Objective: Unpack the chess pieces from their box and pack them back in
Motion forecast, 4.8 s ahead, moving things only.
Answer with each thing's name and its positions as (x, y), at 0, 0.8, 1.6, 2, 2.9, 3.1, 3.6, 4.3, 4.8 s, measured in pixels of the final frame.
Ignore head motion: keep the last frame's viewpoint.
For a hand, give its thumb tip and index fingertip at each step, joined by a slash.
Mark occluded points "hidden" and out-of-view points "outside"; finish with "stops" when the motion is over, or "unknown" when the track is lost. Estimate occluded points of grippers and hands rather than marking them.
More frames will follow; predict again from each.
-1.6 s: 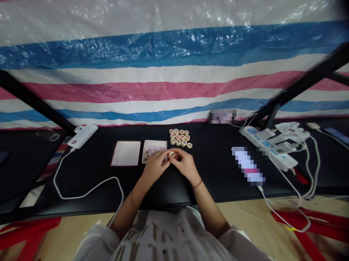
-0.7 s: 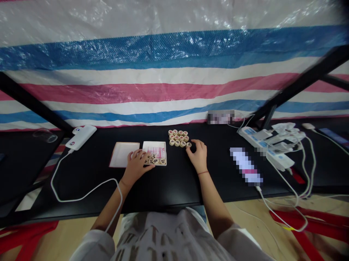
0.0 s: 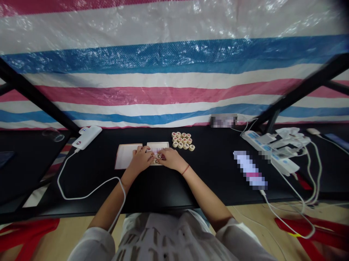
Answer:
round wooden chess piece: (159, 155) (157, 155) (167, 152) (173, 149) (175, 150) stops
round wooden chess piece: hidden hidden hidden hidden (167, 159) (167, 159) (167, 159) (167, 159) (179, 149)
left hand: (154, 156)/(153, 156) (151, 160)/(152, 159) (158, 161)/(158, 160) (163, 161)/(163, 155) (154, 162)/(157, 160) (154, 161)/(157, 160) (151, 159)/(154, 154) (152, 163)/(152, 162) (161, 162)/(160, 156)
right hand: (158, 159)/(158, 155) (158, 157)/(157, 159) (162, 165)/(156, 161) (174, 154)/(170, 151) (187, 148)/(192, 146) (188, 147)/(191, 145) (179, 154)/(177, 151) (163, 165)/(163, 156) (178, 151)/(177, 146)

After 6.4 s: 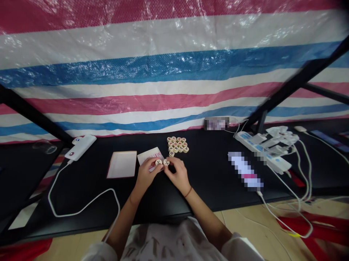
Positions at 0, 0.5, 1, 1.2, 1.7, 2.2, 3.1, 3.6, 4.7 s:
round wooden chess piece: (166, 162) (180, 156) hidden hidden hidden hidden hidden hidden hidden
round wooden chess piece: (159, 162) (164, 165) (181, 155) (179, 154) stops
round wooden chess piece: hidden hidden hidden hidden (157, 166) (159, 165) (186, 157) hidden hidden
round wooden chess piece: hidden hidden hidden hidden hidden hidden (164, 170) (185, 157) (185, 156)
left hand: (160, 165)/(160, 160) (165, 168)/(165, 163) (162, 171)/(160, 162) (160, 171)/(160, 162) (158, 169)/(160, 163) (159, 166)/(162, 160) (165, 172)/(163, 168) (164, 170)/(162, 165) (159, 167)/(162, 167)
right hand: (167, 165)/(167, 160) (169, 166)/(170, 161) (182, 158)/(181, 154) (180, 158)/(179, 154) (164, 169)/(162, 160) (163, 170)/(161, 162) (173, 166)/(173, 162) (184, 159)/(182, 155) (186, 158)/(186, 156)

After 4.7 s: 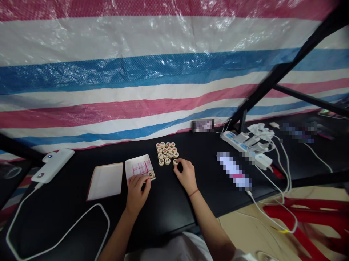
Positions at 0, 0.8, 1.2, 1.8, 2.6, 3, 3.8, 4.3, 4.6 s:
folded red-lined chessboard sheet: (140, 169) (140, 169) (140, 169) (140, 169) (140, 169) (140, 169) (140, 170) (141, 168) (157, 184)
round wooden chess piece: (151, 174) (151, 174) (150, 174) (183, 161) (178, 163) hidden hidden hidden hidden
round wooden chess piece: hidden hidden hidden (140, 168) (167, 167) (179, 161) stops
left hand: (148, 179)/(151, 179) (148, 174)/(146, 173) (151, 175)/(151, 175) (142, 169)/(142, 165) (156, 181)/(157, 173) (147, 174)/(149, 172) (132, 166)/(136, 163) (137, 166)/(139, 167) (146, 181)/(148, 177)
right hand: (176, 165)/(176, 162) (151, 183)/(151, 166) (151, 179)/(149, 170) (181, 162)/(184, 160) (169, 170)/(168, 165) (178, 164)/(180, 161) (164, 172)/(161, 170) (161, 175)/(159, 169) (162, 182)/(164, 172)

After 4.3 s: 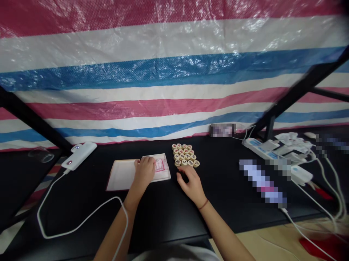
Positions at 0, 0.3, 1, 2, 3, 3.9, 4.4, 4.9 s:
white box lid with red rim: (122, 175) (122, 175) (128, 172) (132, 159) stops
white chess box base: (156, 167) (156, 167) (156, 167) (158, 157) stops
folded red-lined chessboard sheet: (158, 166) (176, 182) (190, 179) stops
left hand: (154, 163)/(155, 166) (165, 178)/(166, 175) (150, 180)/(148, 177) (151, 170)/(147, 160) (152, 176)/(151, 182) stops
right hand: (178, 174)/(177, 168) (181, 182)/(182, 171) (189, 181)/(189, 177) (160, 170)/(156, 169) (157, 176)/(159, 178) stops

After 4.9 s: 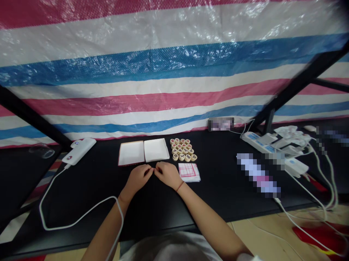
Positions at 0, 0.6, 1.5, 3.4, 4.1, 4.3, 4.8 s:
white chess box base: (156, 150) (156, 150) (156, 159) (158, 161) (158, 161) stops
folded red-lined chessboard sheet: (189, 173) (189, 173) (162, 162) (160, 170) stops
round wooden chess piece: (172, 141) (172, 141) (172, 141) (172, 141) (170, 142) (170, 142) (162, 150)
left hand: (152, 169)/(151, 174) (149, 166)/(147, 173) (146, 162)/(147, 164) (145, 170)/(147, 166) (139, 165)/(138, 163) (137, 162)/(136, 161) (145, 165)/(145, 161)
right hand: (155, 169)/(158, 173) (163, 171)/(164, 174) (163, 162)/(161, 162) (158, 147)/(151, 143) (171, 141)/(169, 138) (171, 140)/(169, 139) (158, 152)/(155, 149)

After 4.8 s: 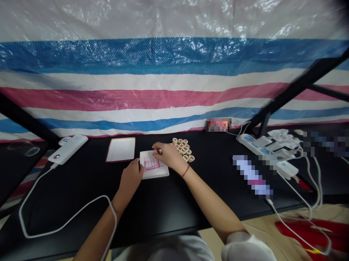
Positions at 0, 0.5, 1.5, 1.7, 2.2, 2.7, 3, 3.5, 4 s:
white chess box base: (154, 165) (156, 176) (158, 175) stops
round wooden chess piece: (159, 151) (148, 163) (150, 161) (147, 163) (148, 162) (148, 162) (147, 161) (146, 160) hidden
round wooden chess piece: (174, 141) (174, 141) (174, 141) (174, 141) (175, 138) (175, 135) (157, 158) (166, 151) (161, 157)
left hand: (140, 165)/(140, 161) (145, 175)/(144, 167) (148, 165)/(151, 158) (149, 166)/(151, 156) (150, 163)/(152, 157) (150, 163)/(151, 156) (155, 164)/(157, 153) (149, 159)/(150, 159) (153, 164)/(155, 161)
right hand: (155, 153)/(152, 149) (151, 165)/(148, 164) (153, 164)/(149, 163) (152, 163)/(147, 164) (173, 141)/(174, 140) (174, 139)/(173, 137) (158, 159)/(157, 155) (164, 153)/(166, 149) (161, 161)/(160, 154)

